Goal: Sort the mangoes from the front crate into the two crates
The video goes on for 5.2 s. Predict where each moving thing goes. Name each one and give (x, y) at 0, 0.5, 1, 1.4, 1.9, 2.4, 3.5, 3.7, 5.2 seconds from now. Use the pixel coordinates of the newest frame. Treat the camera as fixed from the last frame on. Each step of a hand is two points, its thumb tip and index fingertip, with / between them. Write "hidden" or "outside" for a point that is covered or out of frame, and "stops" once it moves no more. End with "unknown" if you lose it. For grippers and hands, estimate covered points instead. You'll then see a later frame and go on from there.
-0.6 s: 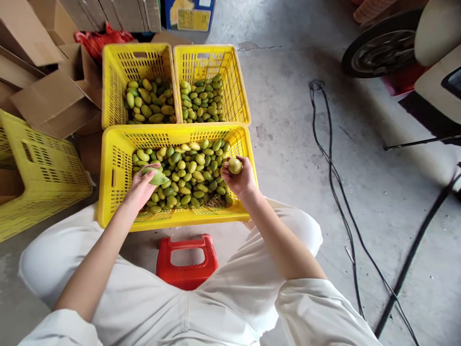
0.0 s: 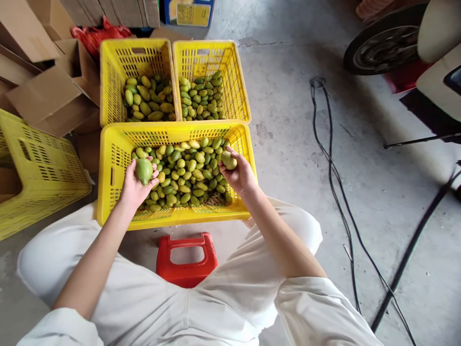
large green mango: (144, 170) (150, 165) (146, 169) (159, 172) (145, 172) (156, 172) (152, 169) (145, 173) (145, 165)
yellowish olive mango: (229, 161) (233, 161) (224, 160) (225, 158) (228, 159) (219, 157) (218, 162) (222, 167) (225, 163)
left hand: (138, 152)/(148, 160) (150, 161)/(145, 162) (146, 160)/(147, 160) (163, 174)/(156, 168) (155, 169)/(150, 164) (159, 170)/(154, 166) (161, 171)/(153, 167) (158, 172)/(148, 166) (141, 155)/(147, 155)
right hand: (227, 151)/(230, 150) (234, 147)/(229, 152) (225, 148)/(222, 151) (224, 145)/(223, 154) (226, 147)/(226, 154) (222, 154)/(218, 148) (215, 158)/(218, 156) (215, 155)/(216, 164) (220, 155)/(221, 154)

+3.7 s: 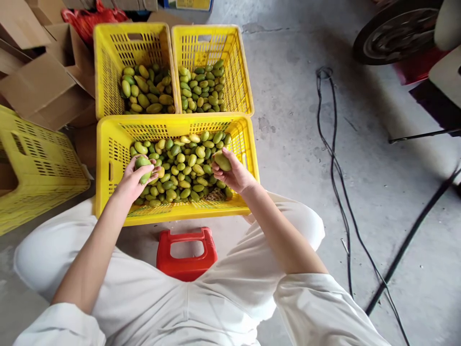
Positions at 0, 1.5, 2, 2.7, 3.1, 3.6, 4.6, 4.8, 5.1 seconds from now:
large green mango: (143, 168) (143, 160) (141, 159) (144, 164) (146, 172) (146, 165) (133, 159) (138, 158) (145, 158)
yellowish olive mango: (223, 161) (226, 158) (225, 149) (226, 157) (224, 161) (224, 158) stops
left hand: (156, 167)/(146, 161) (138, 149)/(145, 149) (129, 143)/(136, 153) (136, 155)/(140, 152) (155, 167)/(145, 162) (142, 156)/(143, 157) (128, 145)/(136, 151) (131, 149)/(139, 150) (138, 152)/(138, 153)
right hand: (216, 149)/(216, 159) (221, 149)/(222, 148) (224, 146)/(227, 146) (227, 146)/(226, 151) (221, 150)/(224, 153) (221, 147)/(220, 152) (221, 145)/(225, 152) (220, 144)/(224, 150) (224, 142)/(217, 146)

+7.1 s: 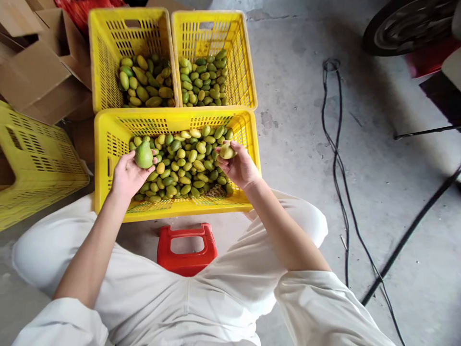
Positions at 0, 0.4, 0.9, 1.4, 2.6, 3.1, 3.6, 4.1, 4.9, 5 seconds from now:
large green mango: (144, 155) (140, 158) (142, 158) (140, 159) (136, 157) (132, 162) (139, 153) (137, 158) (133, 166) (131, 164)
yellowish olive mango: (226, 152) (224, 157) (224, 157) (227, 156) (228, 149) (232, 157) (225, 155) (219, 156) (217, 161) (216, 160)
left hand: (136, 147)/(141, 144) (140, 156)/(136, 151) (139, 149)/(143, 143) (142, 149)/(139, 155) (126, 144)/(127, 146) (135, 148)/(130, 151) (129, 143)/(136, 145) (131, 144)/(138, 148) (136, 146)/(134, 155) (129, 144)/(131, 152)
right hand: (229, 135)/(226, 145) (222, 145)/(214, 142) (223, 140)/(219, 149) (225, 137)/(216, 148) (233, 138)/(226, 137) (232, 138)/(228, 146) (222, 144)/(223, 148) (217, 148)/(220, 147) (214, 155)/(216, 149) (213, 155)/(215, 149)

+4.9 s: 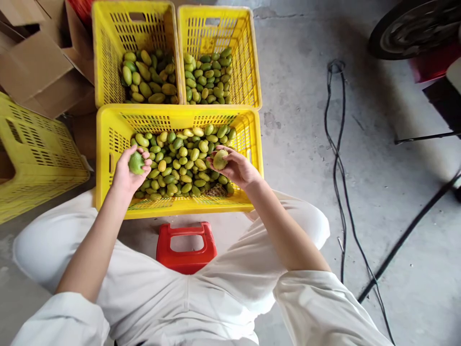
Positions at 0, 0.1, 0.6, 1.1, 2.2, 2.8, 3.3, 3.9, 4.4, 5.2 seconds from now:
large green mango: (136, 162) (134, 161) (134, 163) (142, 157) (142, 155) (139, 165) (148, 162) (142, 167) (145, 167) (146, 64)
yellowish olive mango: (220, 160) (220, 159) (225, 165) (229, 161) (223, 159) (229, 161) (230, 162) (220, 121) hidden hidden
left hand: (140, 142)/(137, 151) (132, 140)/(134, 149) (139, 146)/(135, 150) (134, 144)/(134, 148) (133, 143)/(135, 145) (135, 148)/(136, 153) (144, 149)/(142, 149) (140, 155)/(141, 155) (141, 160)/(141, 155) (116, 70)/(129, 72)
right hand: (219, 154)/(220, 148) (217, 153)/(219, 148) (218, 152)/(222, 154) (217, 155)/(224, 153) (223, 153)/(224, 149) (225, 155)/(229, 152) (221, 152)/(226, 153) (225, 114)/(224, 113) (200, 186)/(200, 189) (202, 190)/(200, 193)

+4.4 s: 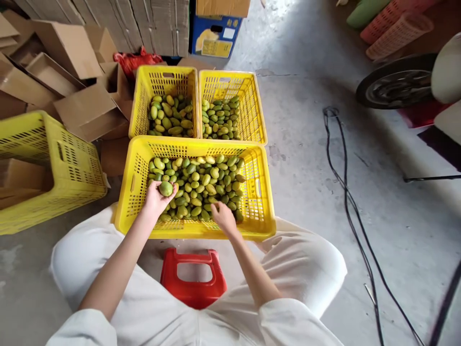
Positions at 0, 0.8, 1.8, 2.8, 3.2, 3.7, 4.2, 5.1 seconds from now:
large green mango: (166, 188) (178, 109) hidden hidden hidden hidden hidden hidden
small yellow-green mango: hidden hidden hidden (219, 201) (221, 210) (213, 207) (222, 210) (220, 203)
left hand: (163, 182)/(164, 178) (156, 112)/(164, 114) (176, 205)/(168, 199) (179, 203)/(180, 205) (173, 199)/(176, 202) (178, 201)/(180, 202) (172, 199)/(175, 196) (188, 211)/(184, 205)
right hand: (212, 210)/(211, 213) (214, 215)/(211, 218) (213, 193)/(212, 195) (220, 199)/(217, 200) (225, 200)/(218, 205) (217, 205)/(214, 199) (223, 198)/(218, 205) (216, 203)/(217, 194)

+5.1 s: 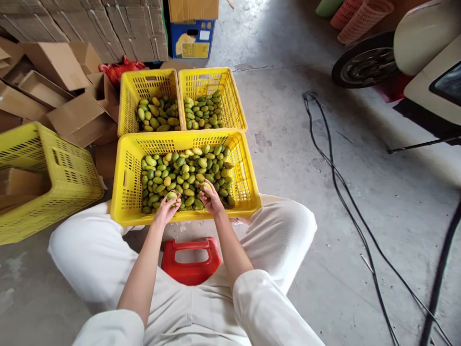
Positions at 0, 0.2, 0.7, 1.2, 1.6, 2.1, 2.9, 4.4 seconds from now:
small yellow-green mango: (207, 187) (203, 190) (200, 193) (200, 194) (205, 197) (203, 190) stops
left hand: (178, 197)/(173, 192) (174, 192)/(176, 191) (173, 193)/(171, 194) (162, 192)/(166, 191) (169, 193)/(165, 194) (162, 194)/(165, 192) (170, 193)/(172, 187) (167, 191)/(165, 191)

